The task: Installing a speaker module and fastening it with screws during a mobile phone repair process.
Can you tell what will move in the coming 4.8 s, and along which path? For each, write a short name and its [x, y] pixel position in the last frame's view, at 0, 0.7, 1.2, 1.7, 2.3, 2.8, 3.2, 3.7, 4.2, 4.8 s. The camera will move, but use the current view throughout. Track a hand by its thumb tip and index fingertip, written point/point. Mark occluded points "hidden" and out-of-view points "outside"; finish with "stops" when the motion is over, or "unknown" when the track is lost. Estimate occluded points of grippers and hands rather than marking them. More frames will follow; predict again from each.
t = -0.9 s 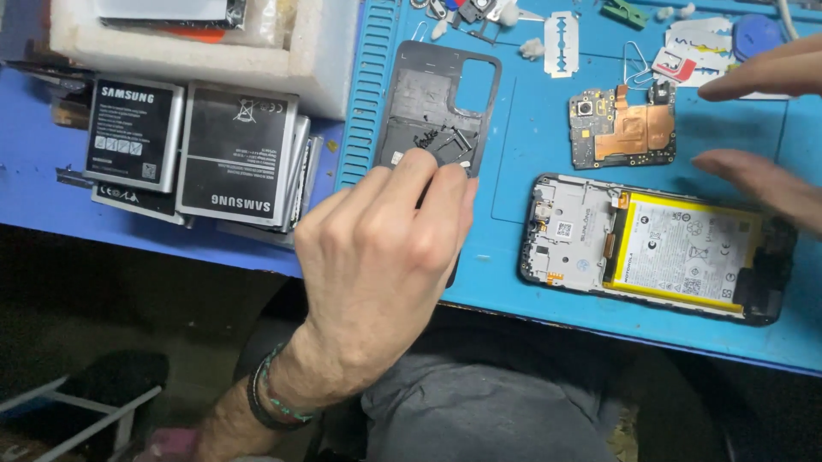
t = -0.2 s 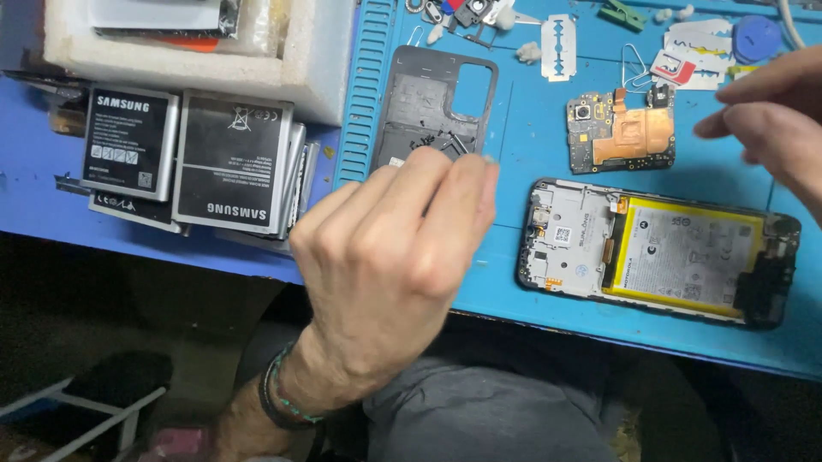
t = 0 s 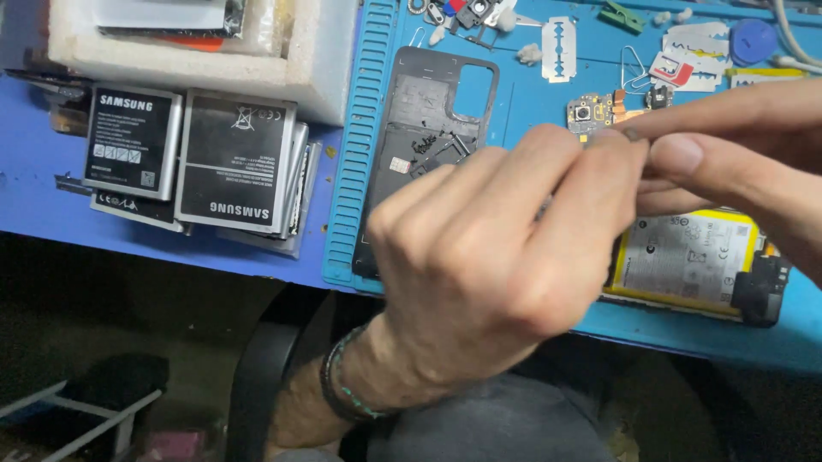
tiny black phone module: [632, 135] [639, 146] [643, 137] [637, 144] [595, 140] [599, 142] [601, 144] [597, 143] [597, 143] [616, 136]
left hand: [597, 130]/[586, 192] [633, 155]/[617, 152] [633, 144]/[632, 152] [629, 155]/[615, 161] [621, 265]/[556, 148] [625, 272]/[558, 145] [632, 271]/[563, 142] [628, 263]/[561, 145] [636, 275]/[564, 130] [651, 277]/[552, 146]
right hand: [671, 147]/[623, 123] [651, 138]/[653, 28] [650, 161]/[630, 141] [669, 189]/[632, 143] [631, 149]/[596, 121] [638, 162]/[601, 123] [624, 159]/[605, 126] [628, 153]/[601, 128] [627, 149]/[602, 130] [654, 157]/[630, 120]

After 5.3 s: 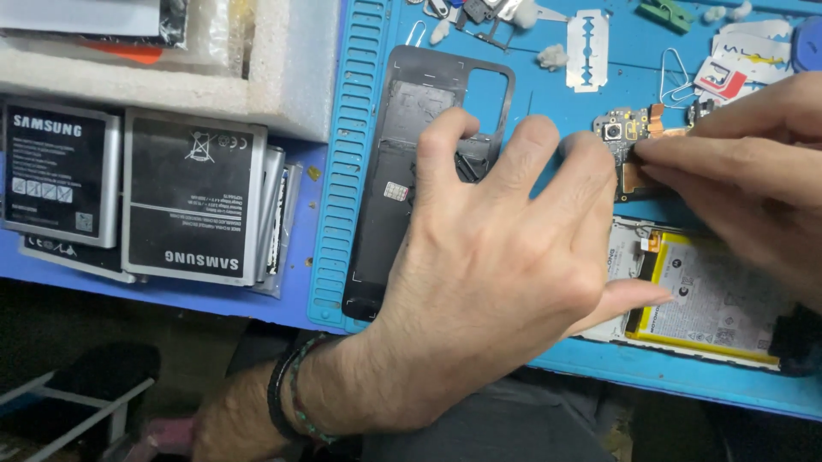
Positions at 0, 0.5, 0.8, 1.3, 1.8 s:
phone motherboard with copper shield: [642, 141] [642, 141] [642, 141] [642, 141] [665, 125]
left hand: [674, 299]/[572, 173] [722, 339]/[571, 184] [639, 249]/[623, 134] [616, 155]/[750, 3] [661, 220]/[793, 35]

